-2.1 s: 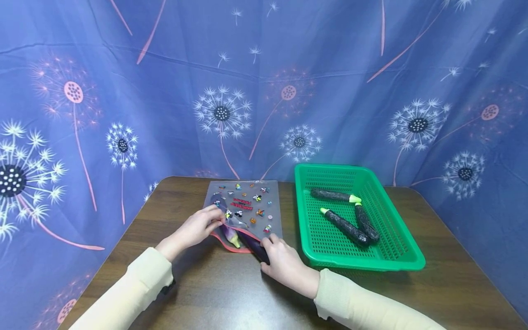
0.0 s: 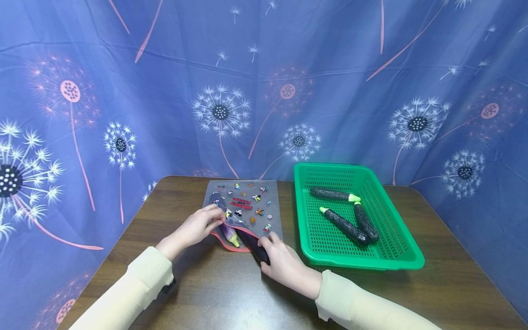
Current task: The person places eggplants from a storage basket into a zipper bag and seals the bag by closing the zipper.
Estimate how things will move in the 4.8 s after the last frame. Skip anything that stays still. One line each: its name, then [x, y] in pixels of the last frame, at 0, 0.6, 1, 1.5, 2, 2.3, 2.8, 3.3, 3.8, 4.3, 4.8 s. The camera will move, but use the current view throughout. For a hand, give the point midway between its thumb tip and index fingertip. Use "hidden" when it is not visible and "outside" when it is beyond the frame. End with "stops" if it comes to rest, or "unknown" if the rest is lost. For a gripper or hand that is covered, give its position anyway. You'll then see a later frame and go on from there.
smooth dark purple eggplant: [255, 246] [250, 241] [249, 240] [249, 239] [246, 236] [244, 234] [242, 230] [241, 229] stops
right hand: [265, 257] [260, 253] [263, 255] [266, 254] [262, 251] [260, 249] [259, 247] [257, 246] [259, 250] [259, 246] [257, 243]

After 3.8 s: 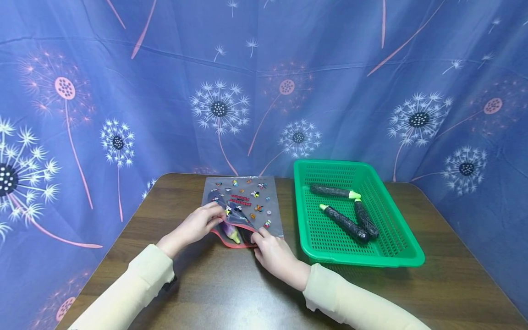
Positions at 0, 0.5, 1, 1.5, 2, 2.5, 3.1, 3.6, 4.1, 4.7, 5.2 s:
right hand: [259, 248] [258, 244] [257, 241] [256, 244] [255, 248] [267, 238] [304, 219] [330, 210] [340, 207] [344, 212] [346, 219]

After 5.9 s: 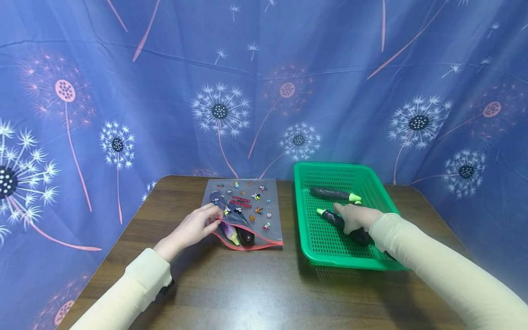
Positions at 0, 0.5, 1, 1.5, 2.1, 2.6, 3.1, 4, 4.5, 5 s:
dark eggplant with green stem: [344, 225] [344, 225] [343, 216] [345, 205] [340, 195] [328, 195] [315, 202] [285, 225] [273, 241] [270, 257]
right hand: [345, 225] [345, 223] [345, 216] [348, 206] [344, 194] [332, 193] [320, 201] [289, 225] [277, 243] [276, 263]

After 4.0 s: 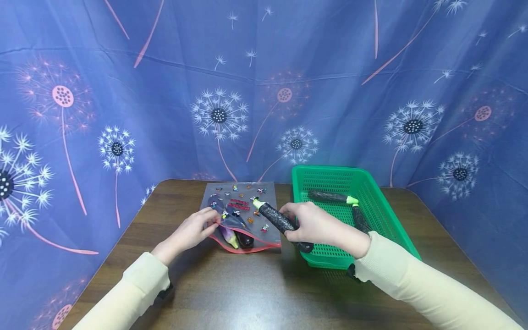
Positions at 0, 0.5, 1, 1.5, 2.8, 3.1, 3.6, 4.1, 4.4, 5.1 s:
dark eggplant with green stem: [284, 225] [273, 242] [269, 258] [273, 265] [268, 257] stops
right hand: [288, 226] [276, 244] [275, 264] [279, 273] [273, 259] [272, 256] [271, 254] [272, 262] [274, 272] [274, 273]

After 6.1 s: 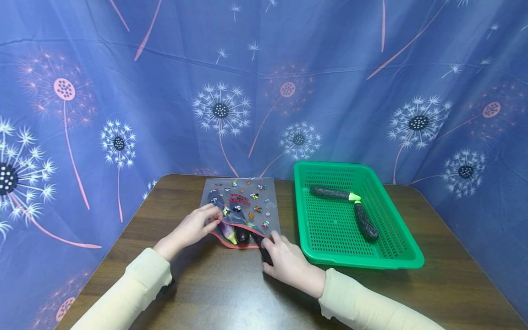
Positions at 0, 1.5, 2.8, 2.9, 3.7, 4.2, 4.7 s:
dark eggplant with green stem: [262, 246] [262, 248] [258, 239] [258, 239] [257, 238] [256, 235] [254, 231]
right hand: [268, 259] [269, 271] [265, 257] [265, 256] [266, 255] [264, 254] [263, 249]

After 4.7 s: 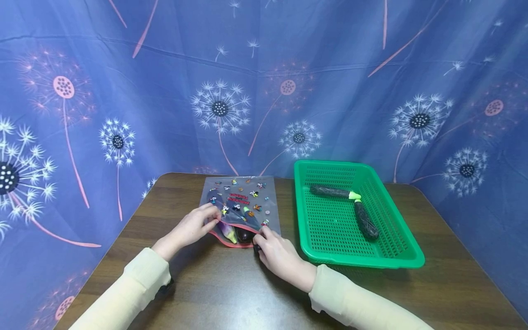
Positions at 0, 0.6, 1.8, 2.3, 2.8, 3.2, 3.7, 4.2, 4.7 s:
right hand: [263, 248] [261, 243] [261, 245] [266, 245] [285, 231] [300, 214] [317, 191] [327, 178] [335, 175]

